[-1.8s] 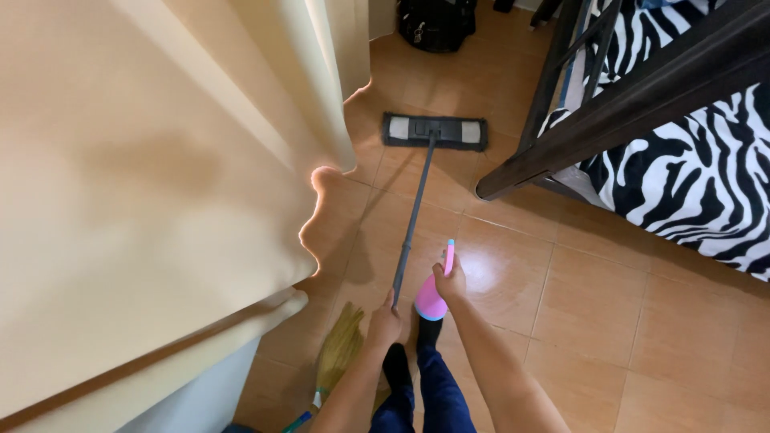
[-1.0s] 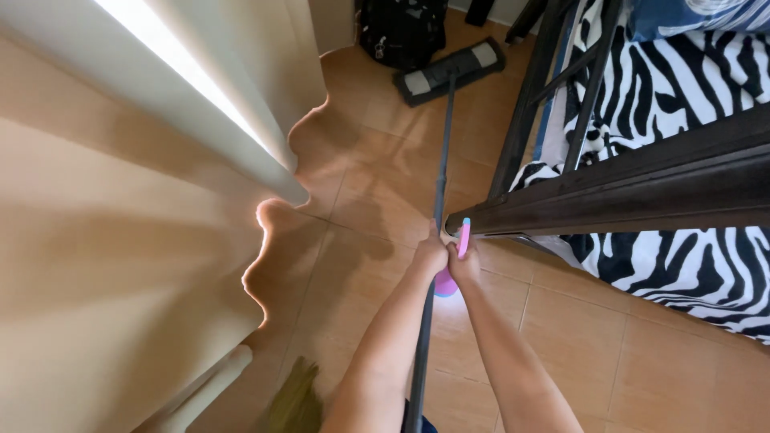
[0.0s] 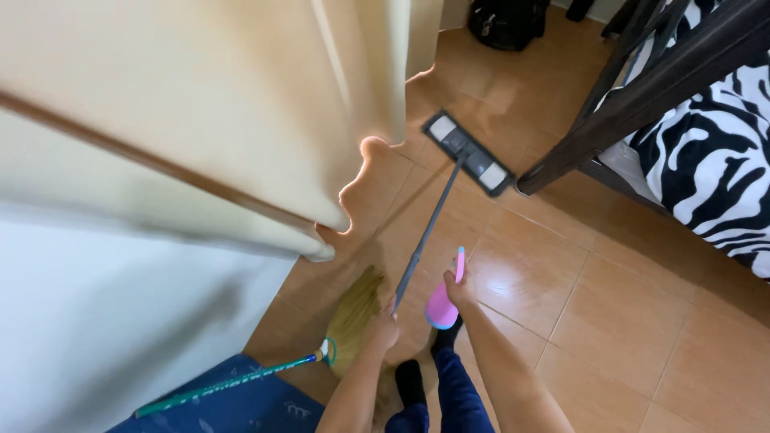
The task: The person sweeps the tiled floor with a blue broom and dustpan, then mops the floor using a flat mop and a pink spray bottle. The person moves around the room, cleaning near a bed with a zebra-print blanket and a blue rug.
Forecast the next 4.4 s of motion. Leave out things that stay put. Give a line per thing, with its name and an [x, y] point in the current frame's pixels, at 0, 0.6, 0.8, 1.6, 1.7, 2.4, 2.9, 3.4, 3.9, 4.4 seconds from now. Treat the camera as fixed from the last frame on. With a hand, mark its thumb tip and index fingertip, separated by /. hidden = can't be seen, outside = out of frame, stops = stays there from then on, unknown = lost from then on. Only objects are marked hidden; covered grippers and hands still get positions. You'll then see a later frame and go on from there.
gray flat mop: [456, 172] [424, 226] [429, 207] [462, 88] [464, 80] [439, 170] [388, 296] [395, 303] [416, 278] [461, 352]
pink spray bottle: [444, 301] [459, 343] [458, 326] [472, 240] [475, 235] [456, 307] [460, 418] outside [549, 427] outside
left hand: [395, 316]/[393, 293] [383, 397]/[379, 373] [390, 363]/[387, 345] [437, 202]/[433, 189] [441, 187]/[436, 174] [407, 306]/[403, 290] outside outside/[395, 423] [444, 400]/[430, 384] outside
right hand: [447, 272]/[455, 258] [450, 314]/[459, 295] [452, 296]/[459, 279] [468, 213]/[475, 200] [472, 209]/[479, 196] [448, 279]/[453, 262] [442, 387]/[443, 361] [467, 408]/[464, 379] [521, 402]/[514, 373] [522, 432]/[511, 403]

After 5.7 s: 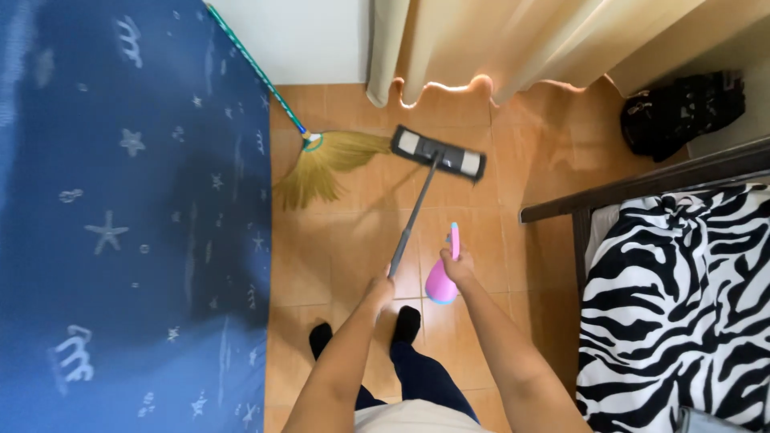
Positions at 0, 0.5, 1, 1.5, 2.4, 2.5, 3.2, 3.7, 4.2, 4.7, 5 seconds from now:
gray flat mop: [431, 174] [432, 122] [434, 183] [402, 280] [392, 369] [392, 369] [404, 359] [403, 384] [391, 396] [386, 304] [392, 265]
pink spray bottle: [443, 277] [458, 254] [459, 300] [443, 386] outside outside outside outside outside [434, 380] [414, 343]
left hand: [392, 277]/[389, 263] [410, 202]/[409, 198] [389, 298]/[384, 282] [350, 416]/[345, 397] outside outside outside outside outside [319, 404]/[322, 385] [328, 357]/[333, 344]
right hand: [442, 250]/[449, 235] [458, 230]/[462, 216] [453, 272]/[457, 257] [431, 358]/[435, 336] [442, 417]/[445, 405] [444, 421]/[446, 405] outside/[465, 419] outside outside/[444, 423] [428, 355]/[437, 347] [419, 318]/[432, 308]

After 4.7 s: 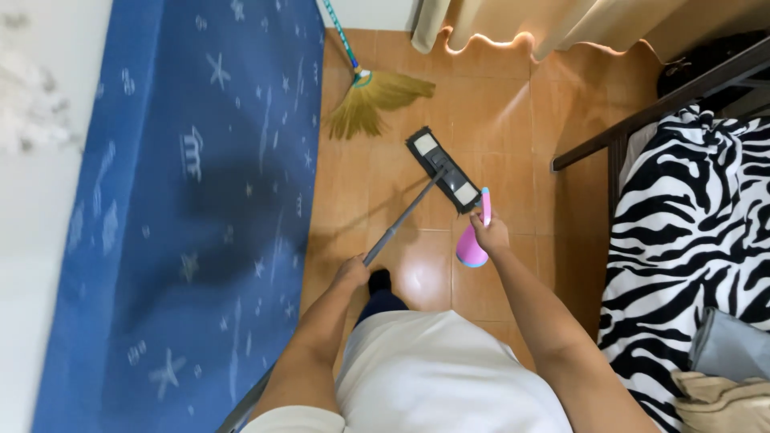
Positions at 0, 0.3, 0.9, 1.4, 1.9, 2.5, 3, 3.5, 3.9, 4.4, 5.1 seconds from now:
gray flat mop: [431, 184] [440, 148] [472, 72] [427, 26] [439, 10] [466, 87] [417, 168] [373, 251] [360, 282] [370, 267] [435, 365]
pink spray bottle: [473, 241] [457, 209] [465, 156] [460, 120] [468, 133] [457, 186] [428, 251] [421, 329] [417, 366] [428, 386] outside
left hand: [364, 267]/[367, 255] [377, 225]/[380, 218] [423, 155]/[420, 146] [412, 118]/[402, 112] [426, 93]/[419, 90] [417, 174]/[412, 163] [365, 282]/[361, 265] [347, 402]/[337, 380] [344, 421]/[337, 403] [347, 370]/[341, 350] outside
right hand: [470, 214]/[478, 214] [464, 182]/[475, 181] [471, 133]/[476, 137] [462, 99]/[465, 103] [470, 115]/[476, 111] [459, 165]/[466, 164] [425, 229]/[432, 222] [414, 307]/[419, 291] [405, 344]/[408, 326] [418, 362]/[424, 341] [478, 428]/[492, 405]

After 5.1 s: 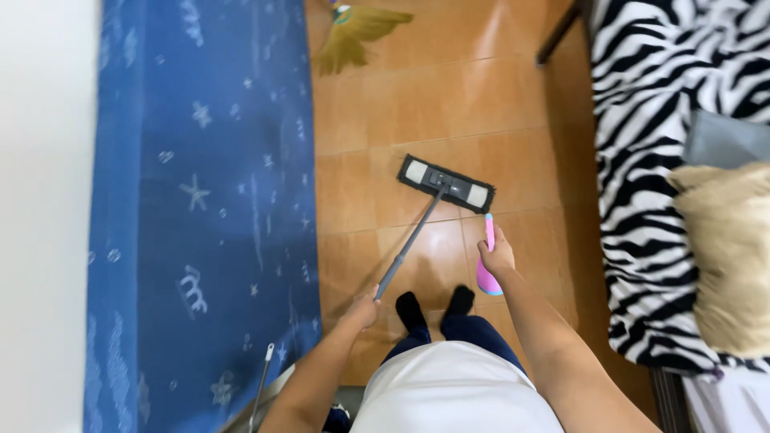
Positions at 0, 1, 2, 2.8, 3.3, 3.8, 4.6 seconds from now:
gray flat mop: [434, 202] [460, 213] [428, 156] [416, 82] [401, 31] outside outside
pink spray bottle: [487, 268] [551, 296] [487, 230] [444, 137] [429, 91] [396, 44] [436, 81]
left hand: [378, 301]/[377, 284] [430, 309]/[422, 306] [393, 245]/[388, 249] [382, 169]/[373, 166] [357, 117]/[351, 114] [341, 64]/[337, 63] [377, 47]/[376, 49]
right hand: [481, 241]/[491, 222] [541, 269]/[544, 246] [482, 207]/[487, 187] [432, 117]/[434, 99] [420, 70]/[425, 56] [392, 25]/[399, 12] [438, 61]/[450, 51]

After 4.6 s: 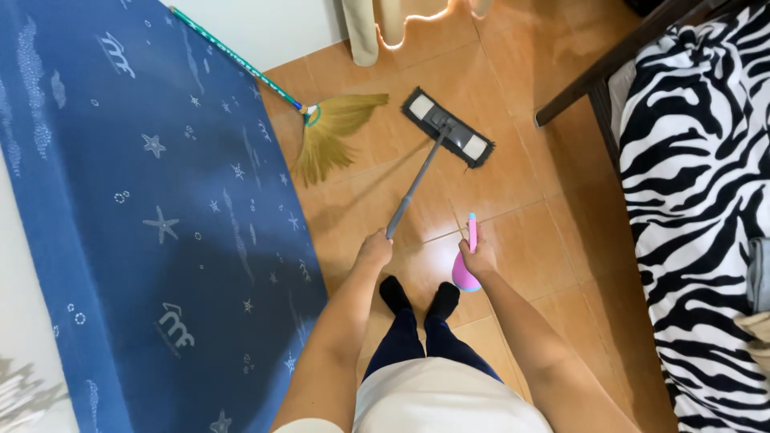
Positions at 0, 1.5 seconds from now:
gray flat mop: [437, 146] [282, 344]
pink spray bottle: [466, 265] [324, 351]
left hand: [390, 239]/[386, 234] [213, 343]/[204, 334]
right hand: [462, 241]/[472, 221] [306, 337]/[296, 312]

